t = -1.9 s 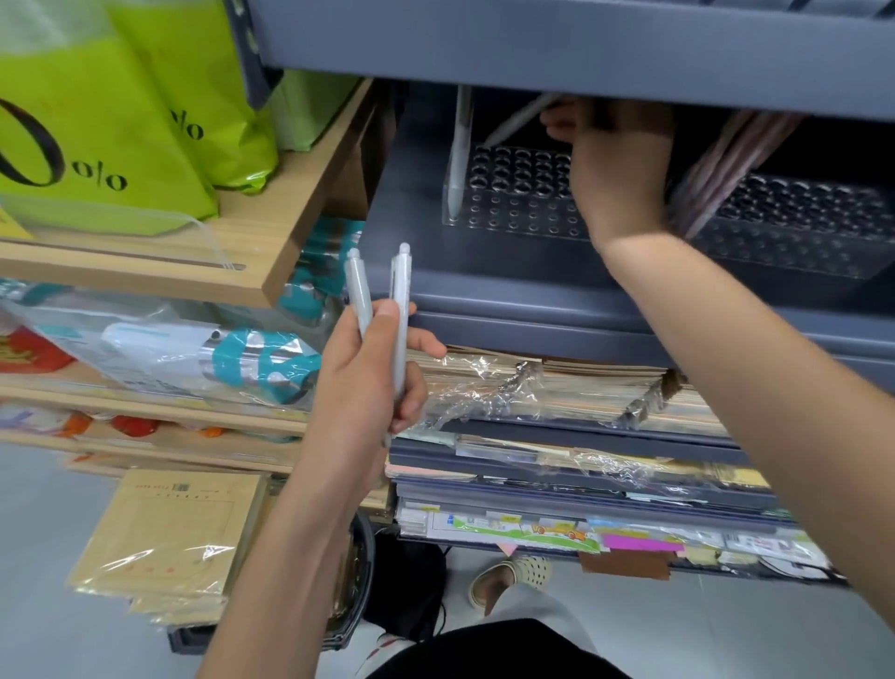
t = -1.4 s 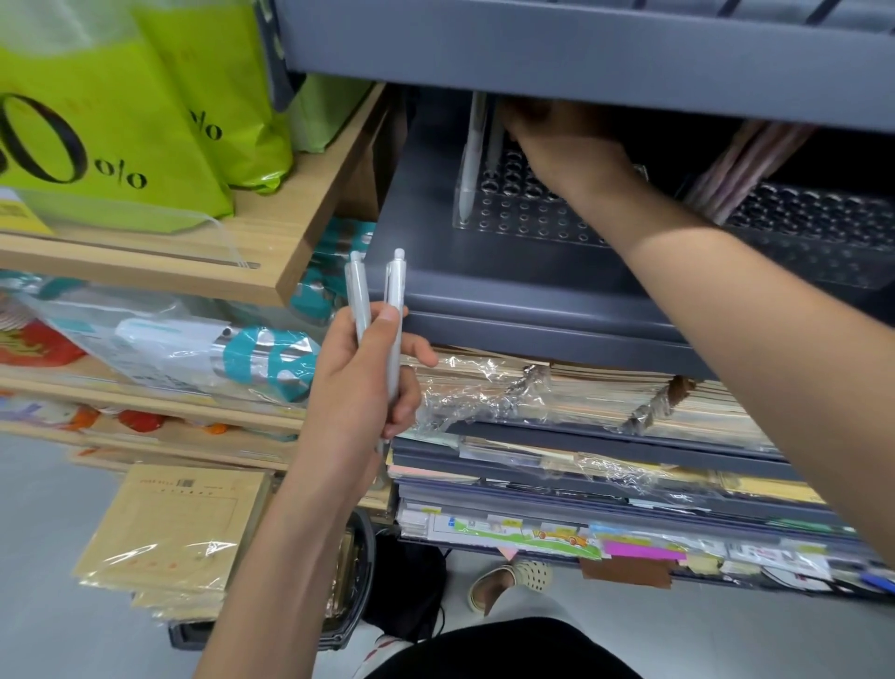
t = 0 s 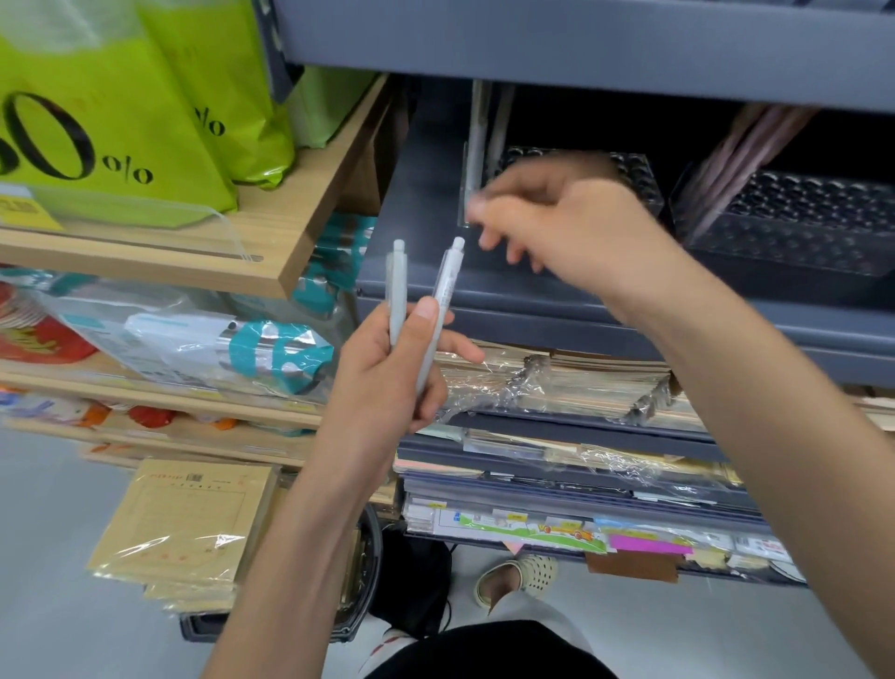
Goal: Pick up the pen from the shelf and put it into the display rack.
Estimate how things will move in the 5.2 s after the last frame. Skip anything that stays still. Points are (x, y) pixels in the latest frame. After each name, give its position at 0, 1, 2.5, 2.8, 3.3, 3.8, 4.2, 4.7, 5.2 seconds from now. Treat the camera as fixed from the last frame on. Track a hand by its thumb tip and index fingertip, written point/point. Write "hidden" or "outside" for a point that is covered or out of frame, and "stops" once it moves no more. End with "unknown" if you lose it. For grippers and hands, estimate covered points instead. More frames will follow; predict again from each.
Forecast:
grey pen: (441, 311) (572, 137) (504, 123) (504, 123) (504, 123) hidden hidden hidden hidden
grey pen: (397, 297) (419, 198) (468, 178) (532, 167) (531, 137) (499, 143) (496, 154) (497, 150) (517, 162)
left hand: (423, 296)/(443, 317) (423, 193)/(447, 235) (438, 221)/(441, 209) (445, 243)/(448, 241) (445, 272)/(454, 257) (441, 272)/(450, 255) (441, 272)/(451, 256) (449, 286)/(452, 262) (417, 407)/(447, 409)
right hand: (471, 199)/(477, 228) (622, 115)/(617, 115) (463, 184)/(466, 192) (550, 144)/(555, 147) (577, 94)/(572, 107) (504, 74)/(508, 116) (499, 82)/(505, 131) (499, 113)/(502, 119) (687, 392)/(668, 392)

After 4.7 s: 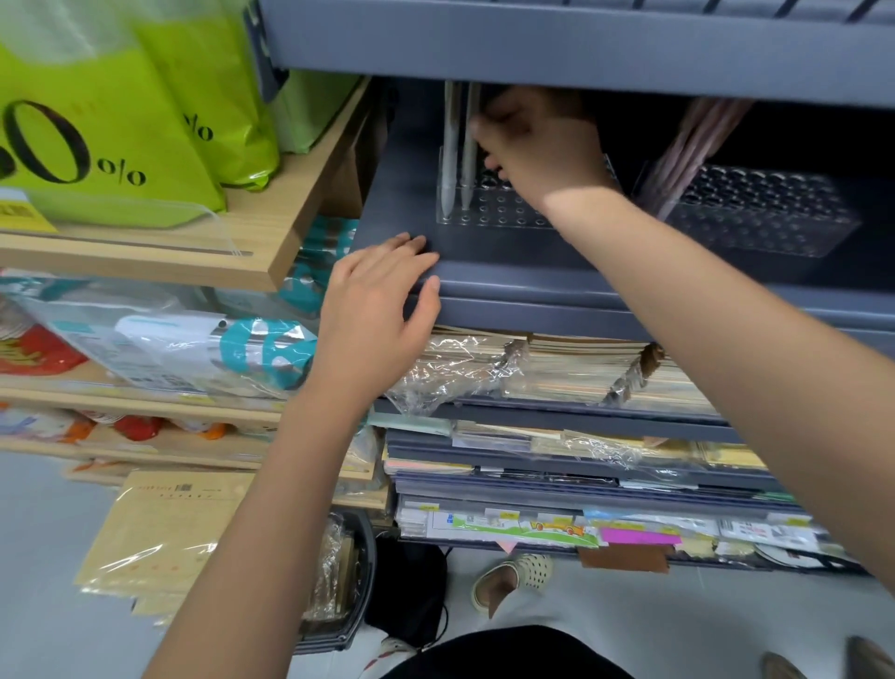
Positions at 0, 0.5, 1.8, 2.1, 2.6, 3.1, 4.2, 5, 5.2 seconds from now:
left hand: (430, 275)/(433, 255) (404, 384)/(432, 386) (857, 608)/(877, 622) outside outside outside outside outside outside
right hand: (471, 115)/(474, 121) (650, 360)/(634, 362) outside outside outside outside outside outside outside

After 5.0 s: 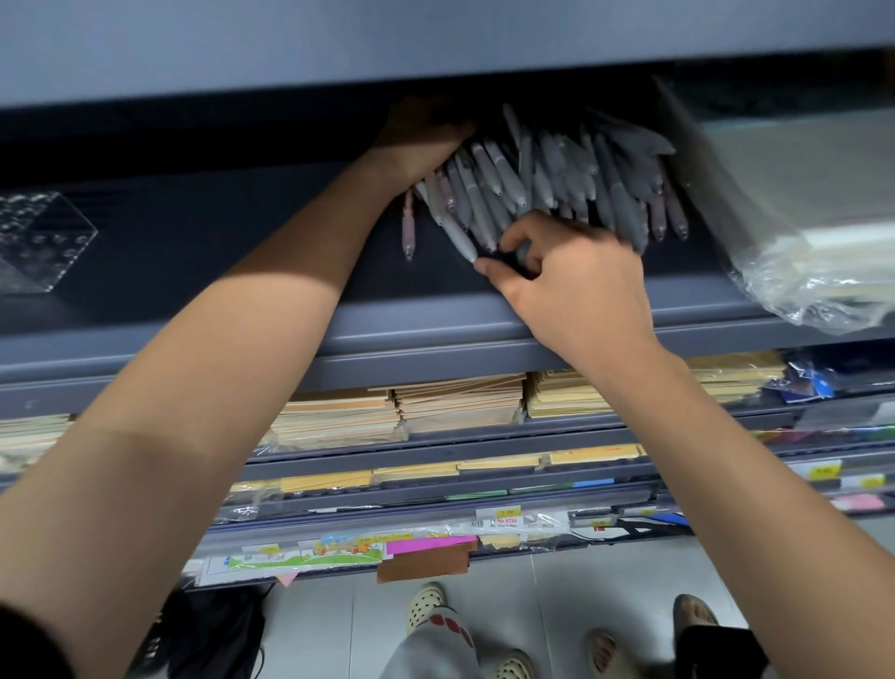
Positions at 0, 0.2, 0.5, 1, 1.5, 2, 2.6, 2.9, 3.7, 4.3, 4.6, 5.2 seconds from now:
bunch of grey and pink pens: (461, 193) (460, 193) (459, 195) (456, 197) (458, 194) (464, 198) (466, 200) (459, 197) (462, 203) (468, 200) (468, 201) (437, 193)
left hand: (472, 122)/(479, 124) (465, 110)/(464, 114) (456, 107)/(454, 111) (448, 95)/(442, 86) (452, 119)/(459, 129) (477, 116)/(470, 136) (489, 113)/(476, 146) (462, 96)/(441, 134) (539, 170)/(463, 193) (498, 211)/(469, 234) (496, 207)/(475, 237) (448, 198)/(434, 218)
right hand: (479, 258)/(509, 251) (483, 254)/(516, 256) (481, 262)/(508, 253) (466, 252)/(508, 248) (459, 243)/(501, 247) (530, 248)/(540, 233) (547, 211)/(546, 210) (579, 183)/(579, 178) (608, 191)/(600, 184) (608, 199)/(593, 192) (605, 202)/(590, 197) (569, 200)/(581, 191)

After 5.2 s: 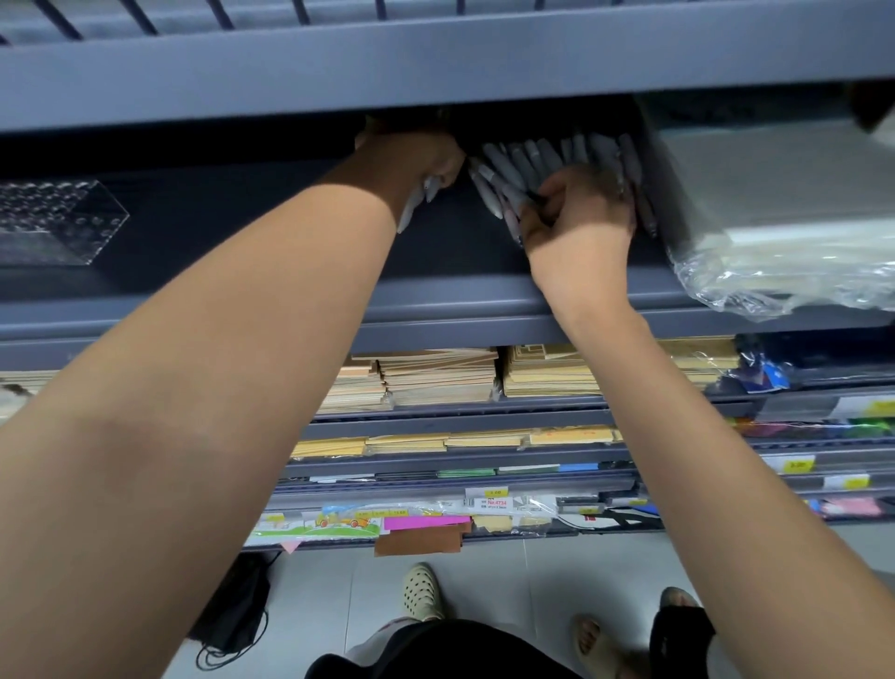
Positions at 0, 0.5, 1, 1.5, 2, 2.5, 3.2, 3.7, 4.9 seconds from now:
bunch of grey and pink pens: (422, 189) (380, 177) (376, 208) (346, 230) (151, 433) outside outside outside outside
grey pen: hidden (513, 164) (493, 185) (529, 239) (317, 344) outside outside outside outside
left hand: (434, 193)/(420, 211) (397, 204)/(397, 246) (399, 204)/(400, 205) (375, 211)/(367, 219) (205, 429)/(200, 396) outside outside outside outside
right hand: (533, 198)/(546, 190) (527, 192)/(529, 213) (496, 213)/(493, 223) (527, 266)/(502, 252) (304, 386)/(310, 358) outside outside outside outside

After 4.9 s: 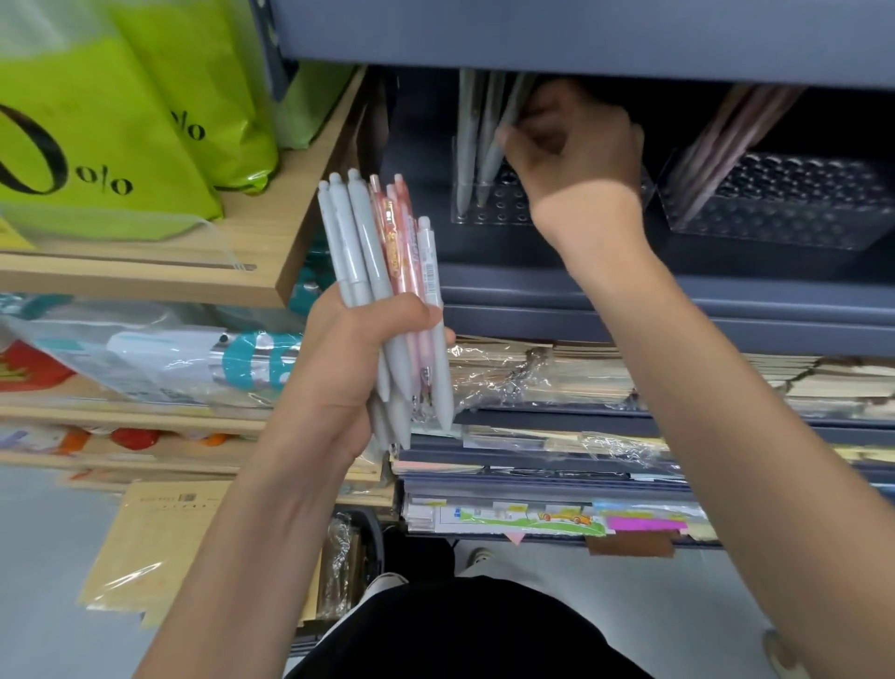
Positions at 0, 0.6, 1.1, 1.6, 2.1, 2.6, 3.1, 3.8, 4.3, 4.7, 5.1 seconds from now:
bunch of grey and pink pens: (387, 305) (385, 317) (389, 319) (400, 313) (454, 277) (418, 267) (411, 281) (384, 295) (422, 292) (494, 304) (479, 306)
grey pen: hidden hidden hidden hidden (548, 238) (582, 110) (509, 126) stops
pink pen: hidden hidden hidden hidden hidden hidden hidden hidden hidden (530, 280) (553, 234)
left hand: (431, 313)/(423, 286) (427, 327)/(419, 298) (431, 328)/(426, 291) (446, 322)/(440, 289) (512, 293)/(492, 263) (468, 268)/(469, 259) (464, 286)/(455, 268) (437, 302)/(430, 279) (478, 297)/(461, 275) (545, 318)/(545, 295) (531, 303)/(523, 296)
right hand: (505, 121)/(516, 118) (493, 143)/(506, 143) (492, 141)/(501, 142) (450, 226)/(467, 249) (582, 163)/(574, 175) (639, 116)/(631, 97) (540, 84)/(524, 98) (524, 126)/(533, 110) (524, 138)/(527, 156) (516, 212)/(517, 196) (572, 172)/(567, 153)

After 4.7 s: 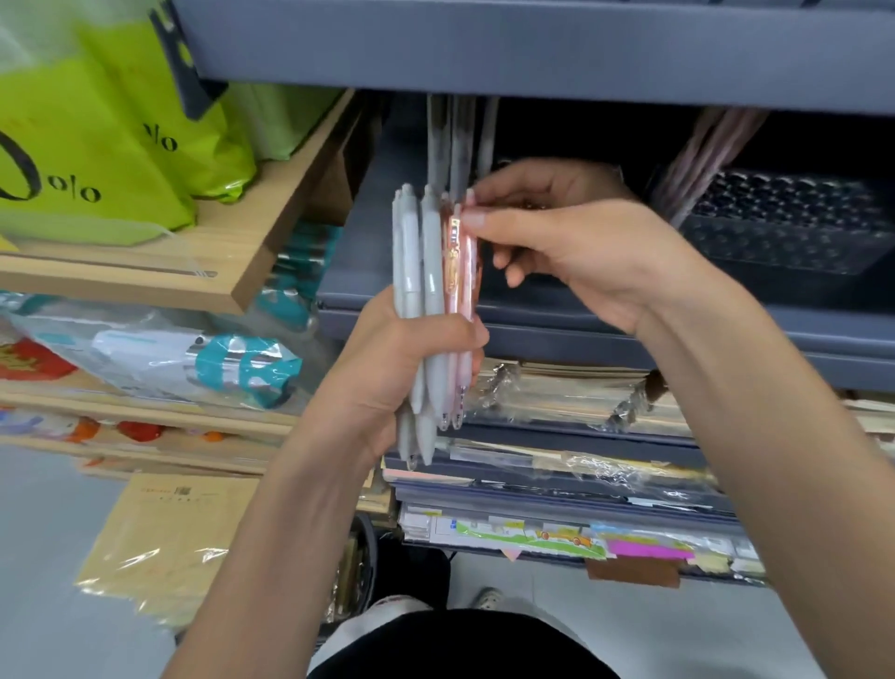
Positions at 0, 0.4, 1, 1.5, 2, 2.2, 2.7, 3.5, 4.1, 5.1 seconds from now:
bunch of grey and pink pens: (435, 319) (424, 320) (399, 313) (484, 319) (554, 323) (561, 319) (566, 313) (577, 315) (581, 317) (564, 317)
pink pen: (467, 297) (504, 250) (570, 166) (840, 192) (807, 154) (765, 148) (727, 163) (796, 145) stops
pink pen: hidden hidden hidden hidden hidden hidden hidden (609, 314) (668, 273) (759, 167)
left hand: (489, 335)/(485, 311) (474, 320)/(473, 311) (456, 309)/(443, 280) (542, 324)/(527, 290) (618, 328)/(594, 294) (624, 326)/(598, 292) (622, 316)/(602, 298) (633, 338)/(619, 297) (630, 344)/(628, 325) (631, 330)/(599, 294)
right hand: (465, 227)/(467, 211) (525, 188)/(518, 169) (601, 145)/(597, 136) (856, 205)/(888, 167) (852, 163)/(857, 132) (814, 139)/(786, 128) (762, 115)/(755, 95) (656, 224)/(654, 212) (710, 211)/(728, 210) (810, 130)/(788, 146)

